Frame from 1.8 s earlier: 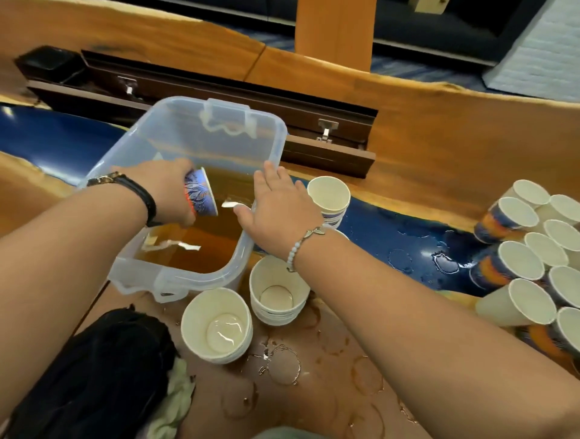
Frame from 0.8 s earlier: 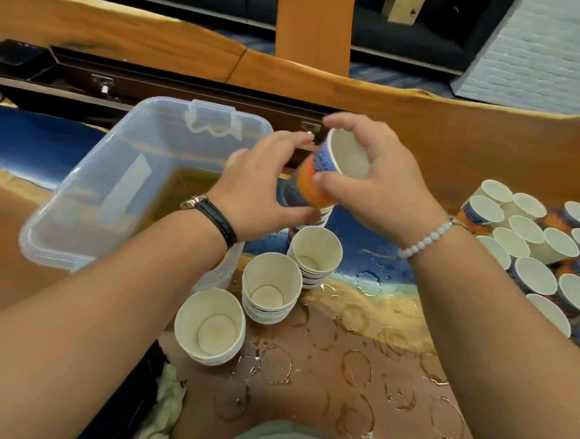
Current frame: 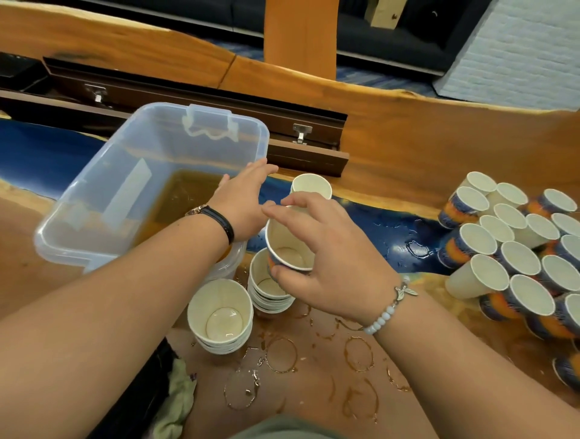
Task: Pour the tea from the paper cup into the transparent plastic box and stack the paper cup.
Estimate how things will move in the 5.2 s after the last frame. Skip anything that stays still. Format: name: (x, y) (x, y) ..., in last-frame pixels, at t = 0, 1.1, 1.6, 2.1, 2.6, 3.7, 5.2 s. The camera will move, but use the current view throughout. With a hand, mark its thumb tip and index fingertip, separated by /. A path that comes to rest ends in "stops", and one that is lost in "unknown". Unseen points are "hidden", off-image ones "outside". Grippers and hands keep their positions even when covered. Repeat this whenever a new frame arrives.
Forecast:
blue and orange paper cup: (290, 244) hidden (320, 236) stops
white paper cup: (477, 277) (486, 278) (481, 261) (351, 131) (162, 171) (280, 159) hidden
left hand: (278, 202)/(279, 161) (444, 227)/(437, 183) (469, 288)/(446, 232) (355, 173)/(315, 116) (175, 210)/(138, 155) (281, 198)/(259, 129) (431, 222)/(430, 191)
right hand: (273, 262)/(264, 205) (494, 282)/(498, 270) (486, 272)/(483, 274) (392, 168)/(406, 136) (208, 186)/(228, 168) (304, 148)/(299, 153) (471, 255)/(467, 245)

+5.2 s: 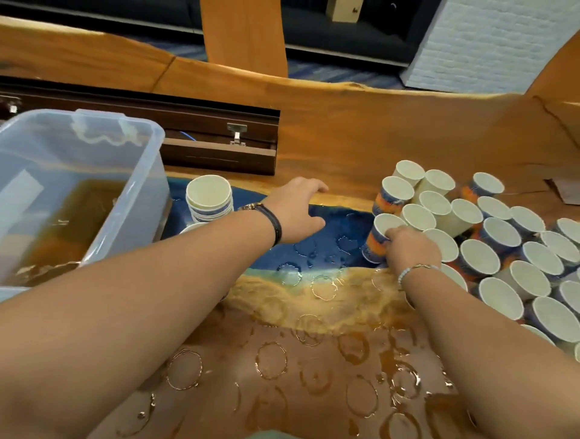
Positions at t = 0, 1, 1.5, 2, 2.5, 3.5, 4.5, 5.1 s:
blue and orange paper cup: (382, 238) (46, 163) (62, 231) (102, 148) (205, 169) (206, 190) stops
blue and orange paper cup: (440, 245) (440, 245) (440, 245) (440, 245) (440, 245) (425, 249) (151, 112) (53, 232)
left hand: (326, 217)/(328, 184) (54, 212)/(18, 150) (29, 261)/(23, 225) (120, 186)/(85, 130) (181, 187)/(174, 152) (352, 217)/(352, 190) (175, 145)/(120, 89) (27, 265)/(33, 215)
right hand: (391, 246)/(389, 236) (101, 195)/(120, 178) (113, 195)/(124, 171) (89, 130)/(104, 134) (207, 176)/(213, 175) (430, 269)/(437, 253) (202, 151)/(210, 125) (111, 199)/(125, 168)

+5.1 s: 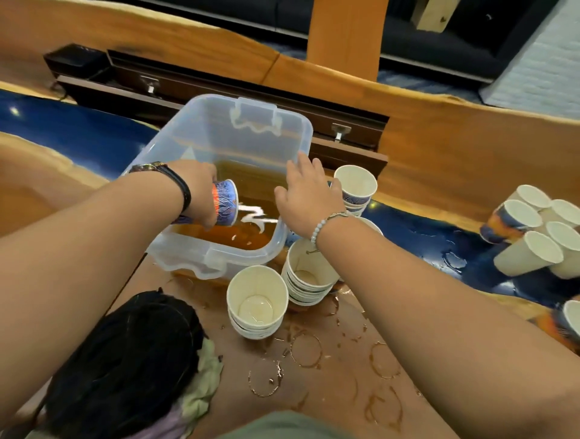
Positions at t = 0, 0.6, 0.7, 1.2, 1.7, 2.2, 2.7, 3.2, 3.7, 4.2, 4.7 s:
blue and orange paper cup: (221, 203) (304, 140) (343, 140) (376, 212) (370, 233) stops
blue and orange paper cup: (561, 325) (561, 325) (561, 325) (561, 325) (561, 325) (578, 327) (527, 222) (283, 136) (237, 194) (238, 202) (375, 128)
left hand: (211, 228)/(213, 185) (319, 176)/(303, 112) (371, 179)/(347, 111) (343, 181)/(338, 157) (342, 170)/(331, 150) (500, 233)/(499, 204) (504, 258)/(499, 183) (292, 172)/(265, 104) (234, 220)/(226, 180) (233, 224)/(225, 190) (353, 153)/(325, 95)
right hand: (280, 182)/(288, 156) (303, 128)/(303, 126) (340, 130)/(342, 134) (385, 222)/(385, 224) (398, 252)/(393, 231) (553, 328)/(569, 326) (538, 232)/(521, 226) (336, 160)/(338, 137) (272, 192)/(280, 170) (269, 192)/(278, 170) (392, 122)/(392, 117)

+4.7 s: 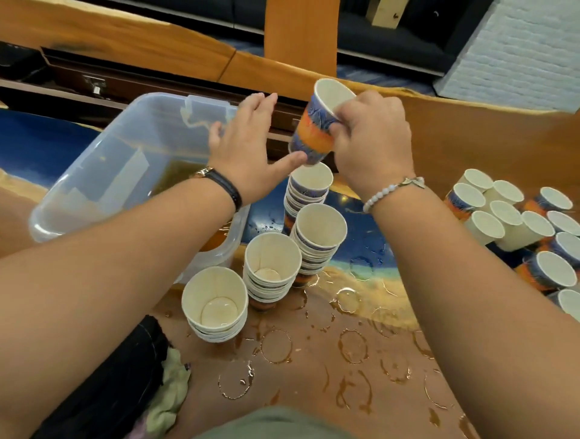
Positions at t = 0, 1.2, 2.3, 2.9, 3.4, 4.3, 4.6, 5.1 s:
blue and orange paper cup: (320, 120) (314, 175) stops
white paper cup: (483, 228) (471, 231) (219, 136) (182, 214) (259, 142) (343, 231) (342, 242) (342, 242)
left hand: (303, 147)/(270, 90) (449, 172)/(439, 150) (234, 172)/(220, 118) (160, 240)/(166, 198) (272, 177)/(262, 121) (284, 175)/(288, 143) (349, 142)/(347, 112) (451, 205)/(447, 186)
right hand: (336, 114)/(336, 109) (484, 236)/(481, 230) (258, 157)/(264, 141) (230, 187)/(237, 178) (256, 126)/(258, 133) (344, 243)/(339, 231) (409, 240)/(404, 222) (480, 217)/(472, 206)

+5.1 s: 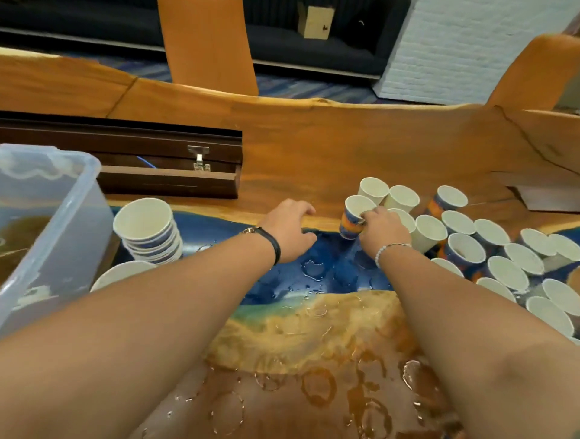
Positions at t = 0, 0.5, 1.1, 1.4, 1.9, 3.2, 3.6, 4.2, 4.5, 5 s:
blue and orange paper cup: (355, 216) (335, 211) (284, 172) (285, 189) (266, 206) outside outside (2, 188) (106, 227) (132, 284)
white paper cup: (401, 221) (401, 221) (393, 225) (388, 227) (318, 234) hidden hidden hidden (273, 306) (273, 306)
left hand: (315, 231)/(315, 209) (328, 233)/(317, 197) (305, 203)/(277, 165) (305, 221)/(275, 178) (286, 242)/(255, 199) outside outside (27, 244)/outside (108, 249)/(88, 184) (109, 246)/(94, 193)
right hand: (369, 231)/(363, 219) (348, 210)/(345, 211) (354, 179)/(353, 164) (392, 242)/(391, 227) (330, 244)/(326, 240) (51, 228)/(67, 217) (29, 231)/(47, 228) outside (100, 226)/(107, 226) (151, 321)/(135, 301)

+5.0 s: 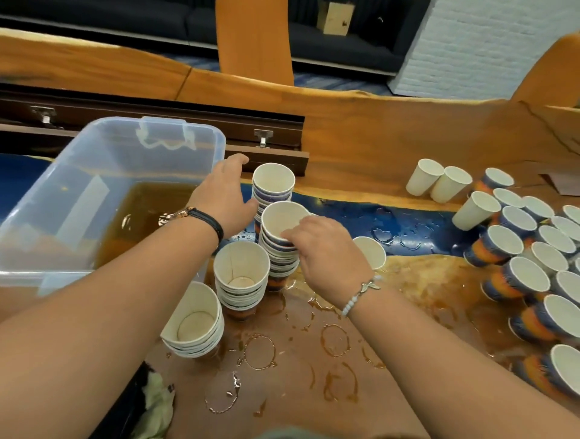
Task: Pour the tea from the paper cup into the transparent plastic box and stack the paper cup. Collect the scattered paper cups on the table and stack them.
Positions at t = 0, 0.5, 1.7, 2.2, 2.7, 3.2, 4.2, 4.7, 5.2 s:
blue and orange paper cup: (546, 320) (546, 320) (430, 301) (369, 291) stops
blue and orange paper cup: (516, 279) (516, 279) (516, 279) (507, 280) (414, 267) (398, 238) (368, 214) (376, 204) hidden
blue and orange paper cup: (493, 246) (493, 246) (493, 246) (493, 246) (493, 246) (493, 246) (464, 248) (395, 238) (401, 216)
left hand: (258, 196)/(246, 153) (398, 174)/(395, 138) (425, 325)/(436, 318) (373, 314)/(373, 306) (412, 253)/(411, 236) (404, 234)/(393, 233) (377, 222)/(366, 210) (402, 238)/(402, 223) (408, 216)/(400, 213)
right hand: (303, 252)/(286, 238) (415, 255)/(405, 240) (475, 292)/(473, 287) (517, 278)/(518, 276) (428, 275)/(429, 278) (442, 242)/(437, 239) (479, 249)/(472, 244) (412, 243)/(402, 237) (464, 242)/(457, 227)

